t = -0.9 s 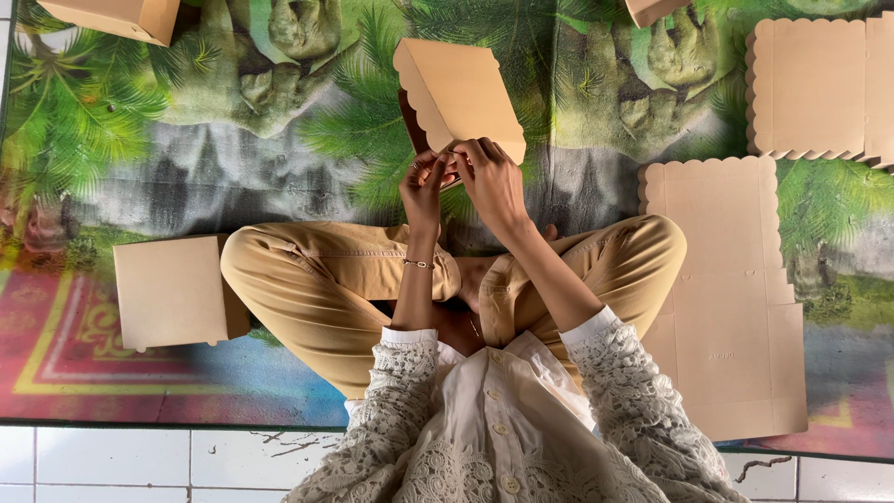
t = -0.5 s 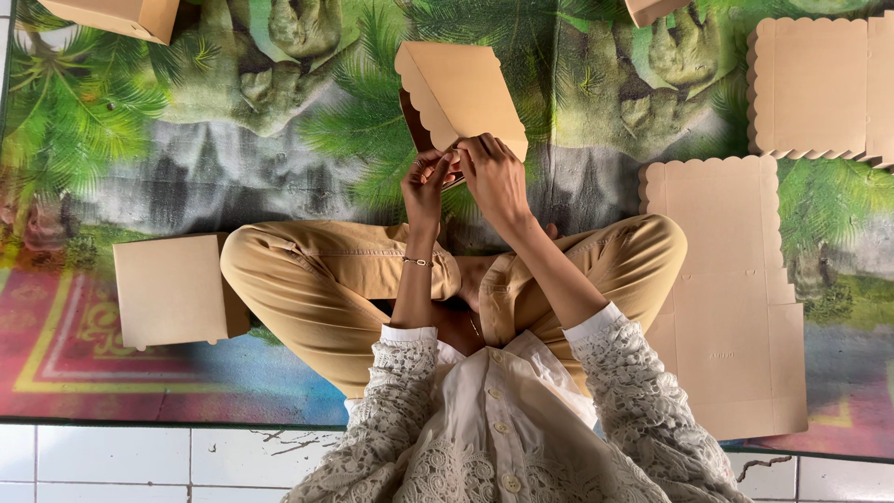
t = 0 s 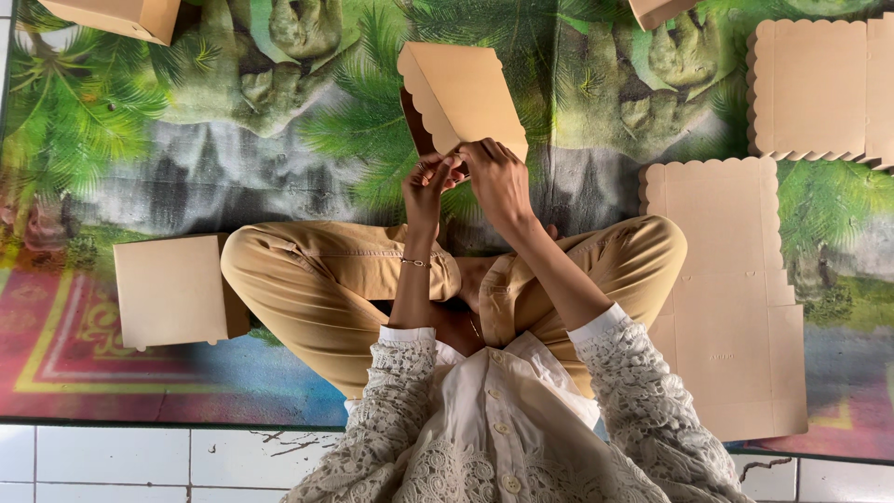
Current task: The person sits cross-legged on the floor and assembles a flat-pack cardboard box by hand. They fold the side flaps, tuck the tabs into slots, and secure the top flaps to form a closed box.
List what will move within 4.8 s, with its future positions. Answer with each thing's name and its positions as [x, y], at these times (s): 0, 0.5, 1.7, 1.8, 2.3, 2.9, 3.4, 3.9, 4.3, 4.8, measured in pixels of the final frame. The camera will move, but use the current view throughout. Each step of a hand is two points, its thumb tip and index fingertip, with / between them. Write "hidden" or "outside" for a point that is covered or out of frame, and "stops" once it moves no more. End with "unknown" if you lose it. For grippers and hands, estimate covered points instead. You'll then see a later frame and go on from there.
left hand: [451, 157]/[452, 156] [457, 152]/[459, 151] [459, 147]/[461, 141] [461, 147]/[457, 138] [459, 152]/[460, 144] [467, 151]/[474, 144] [471, 150]/[478, 145] [462, 148]/[470, 147] stops
right hand: [467, 154]/[463, 156] [472, 156]/[468, 151] [475, 154]/[467, 145] [476, 160]/[463, 141] [503, 157]/[486, 135] [482, 154]/[479, 146] [488, 147]/[488, 146] [482, 148]/[481, 120] [474, 154]/[479, 116] [474, 160]/[479, 121]

